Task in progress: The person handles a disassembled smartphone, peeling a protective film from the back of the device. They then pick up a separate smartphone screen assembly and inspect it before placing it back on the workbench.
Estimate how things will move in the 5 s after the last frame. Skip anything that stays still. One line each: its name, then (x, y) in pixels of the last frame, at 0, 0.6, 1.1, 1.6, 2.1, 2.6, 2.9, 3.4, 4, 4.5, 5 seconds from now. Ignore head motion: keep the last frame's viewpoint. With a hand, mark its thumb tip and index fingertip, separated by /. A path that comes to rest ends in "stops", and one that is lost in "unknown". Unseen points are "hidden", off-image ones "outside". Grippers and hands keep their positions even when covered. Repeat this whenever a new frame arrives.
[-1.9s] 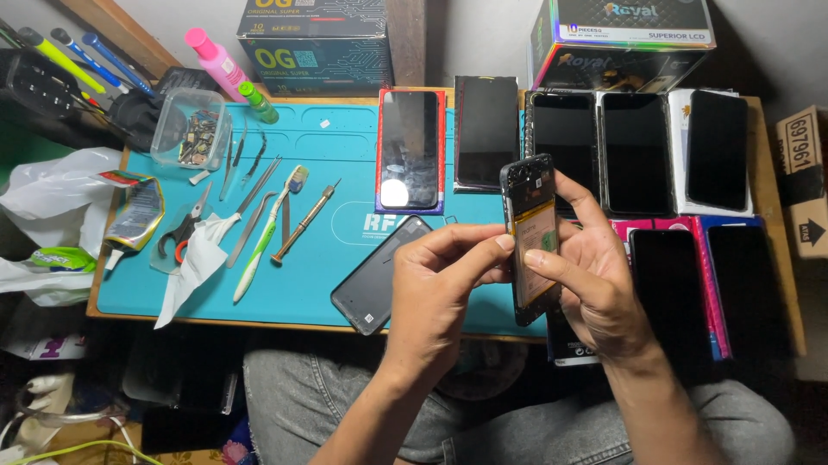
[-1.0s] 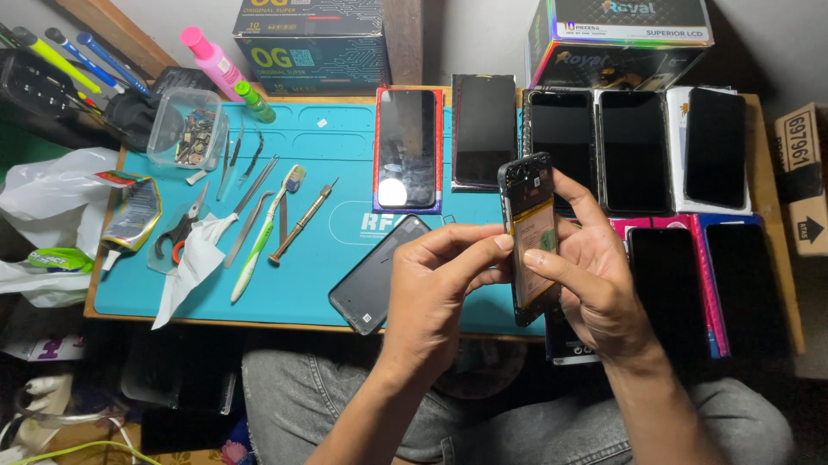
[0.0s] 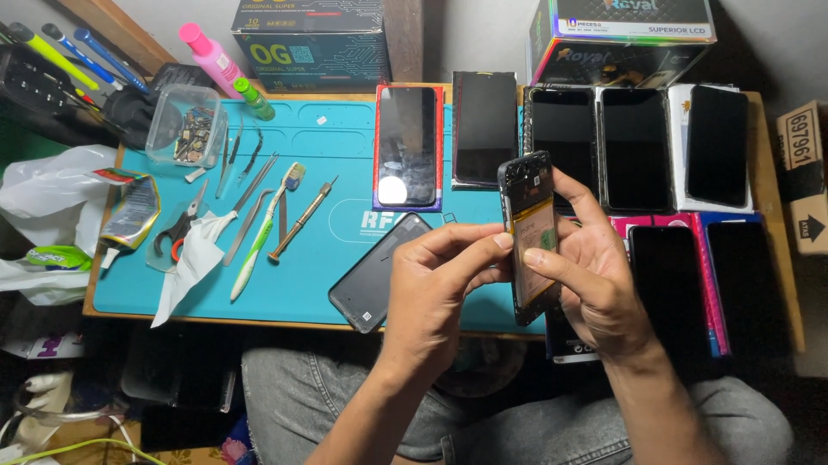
left hand: (508, 239)/(510, 234) (504, 238)/(510, 235) (504, 237)/(510, 236) (502, 238)/(508, 236) (503, 238)/(508, 237) (500, 239)/(508, 238) (499, 239)/(505, 238) (506, 245)/(508, 227) (525, 281)/(511, 208) (529, 280)/(491, 216) (511, 242)/(519, 232)
right hand: (533, 254)/(540, 170) (532, 255)/(537, 171) (533, 256)/(538, 172) (531, 258)/(536, 173) (530, 258)/(538, 173) (528, 258)/(535, 174) (527, 259)/(534, 175) (531, 250)/(532, 173) (535, 260)/(532, 173) (545, 244)/(524, 171) (531, 239)/(519, 172)

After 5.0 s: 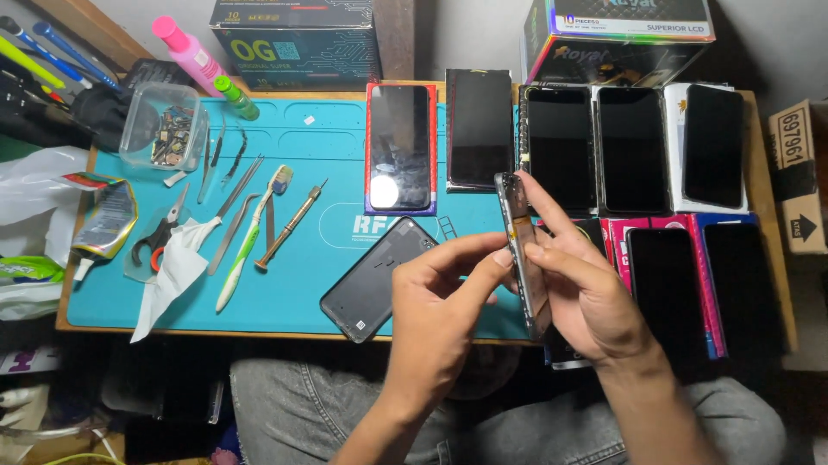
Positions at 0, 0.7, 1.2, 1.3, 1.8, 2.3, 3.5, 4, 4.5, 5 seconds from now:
opened smartphone with exposed battery: (524, 256) (524, 249) (524, 251) (523, 251) (524, 253) (523, 252) (522, 254) (521, 256) (520, 258) (589, 219)
left hand: (510, 252)/(517, 240) (501, 252)/(507, 247) (501, 253)/(507, 251) (502, 253)/(508, 249) (503, 253)/(509, 251) (501, 254)/(507, 252) (500, 256)/(506, 254) (499, 259)/(505, 256) (489, 257)/(505, 254) (363, 283)/(360, 264)
right hand: (529, 247)/(514, 176) (527, 256)/(536, 161) (527, 256)/(536, 161) (527, 256)/(536, 161) (526, 255)/(535, 160) (527, 257)/(536, 162) (525, 259)/(535, 163) (524, 262)/(534, 164) (526, 261)/(524, 167) (586, 221)/(594, 178)

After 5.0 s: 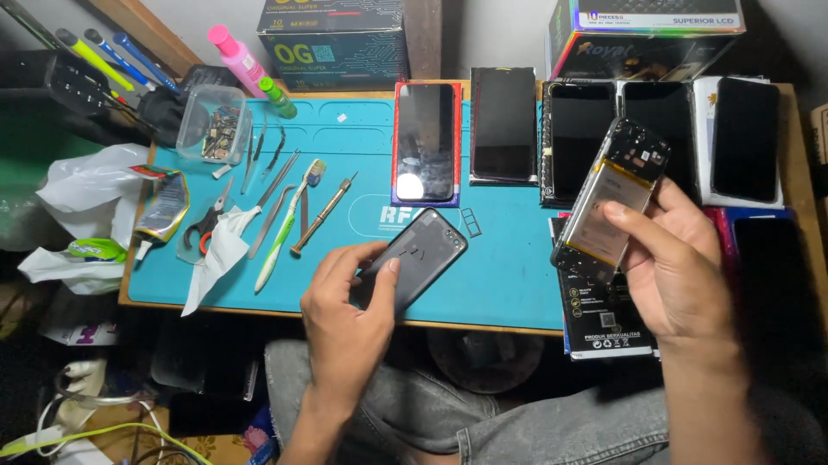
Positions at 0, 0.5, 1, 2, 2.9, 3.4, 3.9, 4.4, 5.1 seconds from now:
opened smartphone with exposed battery: (611, 208) (608, 278) stops
black phone back cover: (408, 265) (406, 274) (400, 276) (421, 283) (419, 272) (435, 277) (439, 254) (429, 264) (429, 272)
left hand: (392, 264)/(389, 248) (419, 309)/(418, 296) (405, 324)/(407, 317) (393, 301)/(391, 280) (393, 271)/(379, 241) (405, 250)/(417, 235) (406, 233)/(418, 219) (398, 241)/(408, 229) (399, 247)/(407, 234)
right hand: (607, 210)/(617, 169) (608, 288)/(629, 228) (605, 291)/(633, 235) (438, 293)/(473, 221) (442, 284)/(454, 225) (444, 273)/(462, 207) (450, 247)/(470, 181) (461, 236)/(477, 184) (464, 240)/(472, 194)

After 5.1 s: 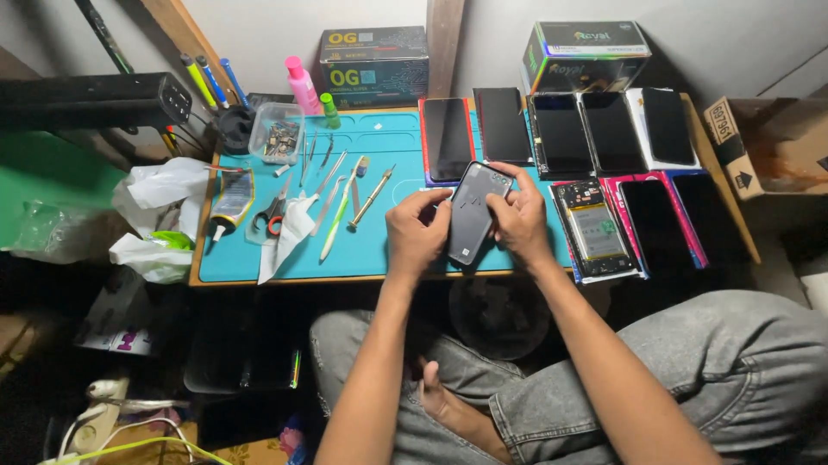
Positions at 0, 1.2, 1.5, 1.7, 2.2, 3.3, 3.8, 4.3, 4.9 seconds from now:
left hand: (447, 202)/(453, 191) (460, 196)/(459, 182) (459, 195)/(460, 187) (459, 196)/(461, 192) (460, 190)/(466, 188) (463, 197)/(465, 190) (462, 194)/(467, 189) (454, 214)/(458, 205) (465, 194)/(464, 190)

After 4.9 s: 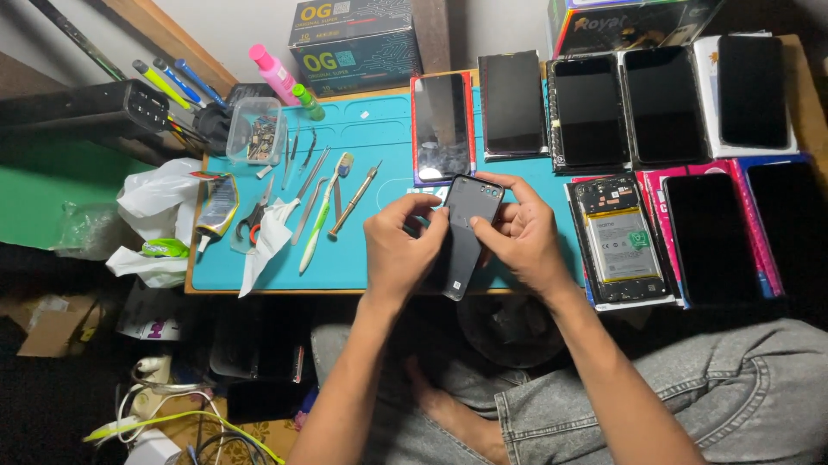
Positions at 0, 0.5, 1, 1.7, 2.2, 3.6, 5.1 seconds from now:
left hand: (442, 210)/(441, 204) (439, 207)/(444, 200) (443, 207)/(444, 199) (441, 205)/(443, 195) (442, 217)/(438, 212) (415, 224)/(411, 228) (439, 200)/(438, 196)
right hand: (472, 224)/(475, 173) (474, 223)/(477, 172) (473, 224)/(476, 173) (474, 225)/(475, 174) (477, 222)/(478, 173) (467, 220)/(461, 194) (470, 220)/(458, 199)

